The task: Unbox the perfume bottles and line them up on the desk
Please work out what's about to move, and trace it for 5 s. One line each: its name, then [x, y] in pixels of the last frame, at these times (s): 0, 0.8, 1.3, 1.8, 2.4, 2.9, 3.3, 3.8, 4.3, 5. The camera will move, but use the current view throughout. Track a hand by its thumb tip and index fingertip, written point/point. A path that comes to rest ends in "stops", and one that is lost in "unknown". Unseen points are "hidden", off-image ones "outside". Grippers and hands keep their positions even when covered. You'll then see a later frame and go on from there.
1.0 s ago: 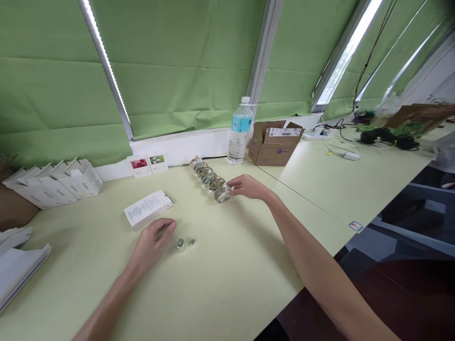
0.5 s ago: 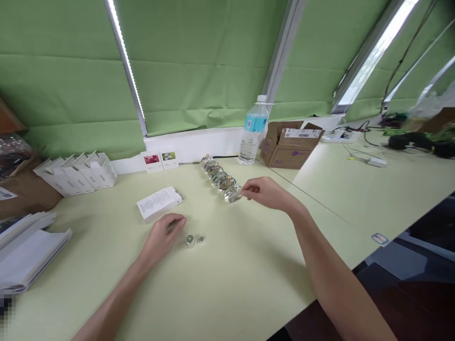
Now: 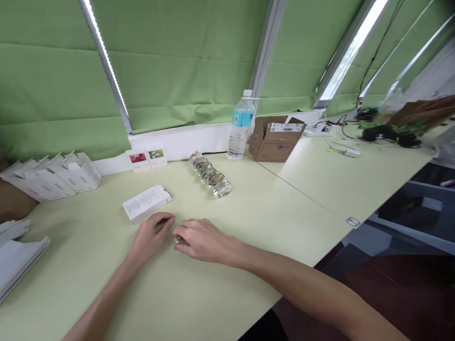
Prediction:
silver perfume cap: [178, 240] [222, 197] [219, 199] stops
small perfume spray pump: [191, 236] [191, 236] [191, 236] [195, 228] [228, 196] stops
white perfume box with printed text: [146, 203] [146, 203] [146, 203] [146, 203] [146, 203] [146, 203] [146, 203] [145, 202] [139, 204] [135, 203]
left hand: [174, 220]/[176, 221] [173, 221]/[175, 221] [173, 221]/[176, 221] [174, 221]/[176, 221] [173, 222]/[176, 221] [172, 223]/[175, 223] [166, 220]/[170, 218] [142, 214]/[124, 199] [143, 218]/[130, 203] [142, 218]/[128, 201]
right hand: [176, 245]/[180, 241] [227, 201]/[225, 201] [219, 205]/[222, 204] [198, 231]/[198, 233] [237, 199]/[234, 204] [237, 199]/[234, 205] [225, 194]/[235, 204] [195, 233]/[208, 240] [171, 205]/[170, 206] [161, 192]/[164, 194]

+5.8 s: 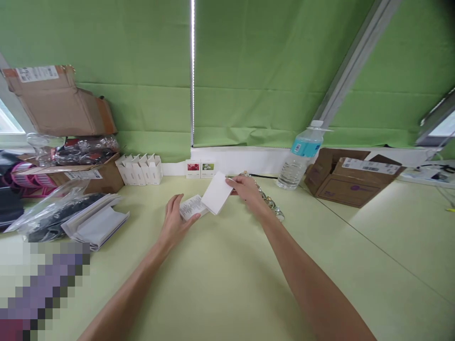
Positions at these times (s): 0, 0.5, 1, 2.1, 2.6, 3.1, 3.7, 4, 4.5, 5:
white perfume box with printed text: [193, 207] [184, 213] stops
white cardboard insert: [217, 193] [202, 202] [189, 199] [181, 197] [158, 193] [114, 206] [94, 208] [86, 209] [92, 210] [90, 210]
left hand: [196, 214]/[184, 196] [214, 224]/[193, 193] [178, 197]/[181, 197] [185, 207]/[168, 188] [161, 201]/[149, 182] [113, 216]/[111, 203] [84, 224]/[85, 206] [73, 224]/[76, 206] [73, 228]/[78, 205] [69, 227]/[74, 202]
right hand: [226, 181]/[227, 185] [207, 185]/[208, 194] [208, 196]/[208, 201] [206, 197]/[204, 186] [214, 207]/[204, 207] [184, 225]/[183, 242] [186, 224]/[186, 239] stops

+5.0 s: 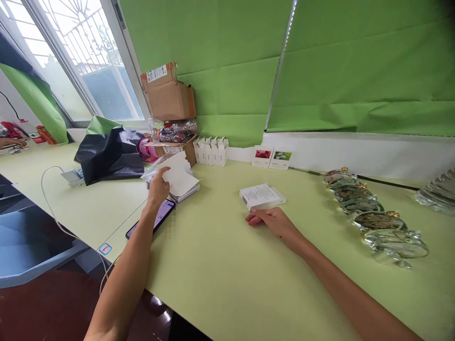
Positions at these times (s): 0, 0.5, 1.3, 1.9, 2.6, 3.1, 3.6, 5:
white perfume box with printed text: [261, 196] [261, 196] [261, 196] [261, 196] [261, 196] [265, 198] [271, 191] [227, 157]
left hand: [167, 184]/[170, 168] [169, 183]/[171, 167] [175, 181]/[178, 181] [174, 178]/[165, 166] [204, 181]/[202, 175] [261, 196]/[257, 193] [268, 199]/[257, 184] [234, 166]/[224, 169]
right hand: [252, 210]/[251, 224] [253, 210]/[251, 225] [254, 210]/[252, 225] [254, 210]/[252, 225] [256, 209]/[254, 222] [273, 205]/[272, 212] [279, 202]/[275, 198] [280, 202]/[271, 202]

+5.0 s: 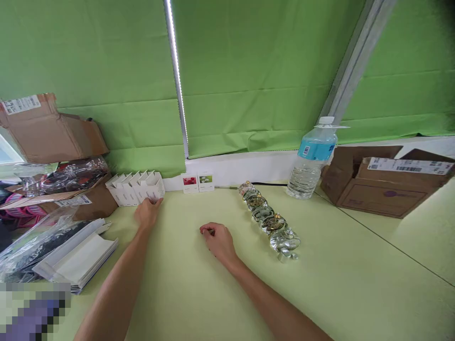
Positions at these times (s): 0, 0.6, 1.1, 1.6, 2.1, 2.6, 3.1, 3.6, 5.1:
white perfume box with red flower picture: [190, 184] [190, 184] [190, 184] [189, 204] [192, 235] [189, 241] stops
left hand: [162, 200]/[153, 206] [187, 193]/[183, 184] [189, 187]/[190, 179] [190, 207]/[190, 199] [189, 235]/[187, 224] [202, 249]/[181, 228] stops
right hand: [206, 232]/[200, 234] [206, 231]/[199, 232] [206, 231]/[200, 233] [209, 226]/[208, 215] [197, 235]/[196, 226] [188, 247]/[180, 232] [195, 248]/[190, 231] stops

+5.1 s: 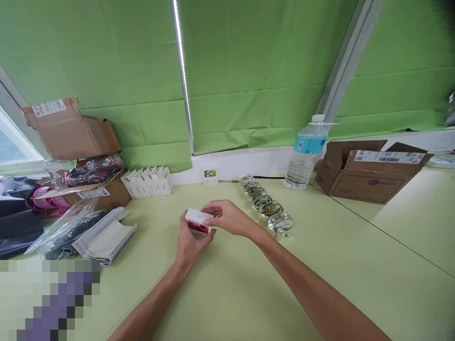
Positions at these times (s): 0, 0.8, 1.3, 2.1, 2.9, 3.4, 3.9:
left hand: [213, 230]/[192, 212] [215, 233]/[194, 211] [216, 232]/[197, 209] [202, 231]/[195, 217] [204, 235]/[199, 212] [201, 218]/[200, 214] [188, 220]/[196, 213]
right hand: [207, 225]/[201, 213] [208, 225]/[210, 219] [211, 220]/[216, 216] [207, 226]/[210, 235] [210, 215]/[213, 214] [219, 211]/[213, 208] [206, 218]/[205, 222]

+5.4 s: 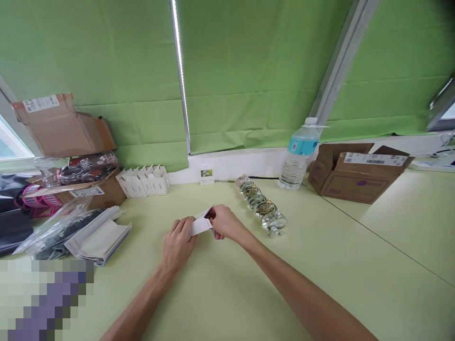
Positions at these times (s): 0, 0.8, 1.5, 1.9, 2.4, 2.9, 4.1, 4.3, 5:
white perfume box with red flower picture: [198, 226] [199, 224] [199, 225] [199, 225] [197, 228] [193, 230] [192, 230] [185, 232] [168, 233]
round perfume bottle with gold cap: hidden hidden hidden hidden hidden [207, 223] [214, 213] [216, 211] [213, 234]
left hand: [192, 231]/[195, 222] [186, 233]/[193, 222] [187, 233]/[194, 223] [187, 234]/[194, 224] [208, 246]/[198, 210] [205, 241]/[199, 215] [204, 236]/[200, 213] [198, 234]/[193, 214] [220, 239]/[217, 228]
right hand: [210, 224]/[207, 229] [205, 227]/[205, 231] [208, 228]/[208, 230] [208, 228]/[208, 230] [206, 231]/[206, 231] [209, 230]/[214, 232] [224, 216]/[221, 220] [230, 208]/[231, 214] [223, 225]/[224, 227]

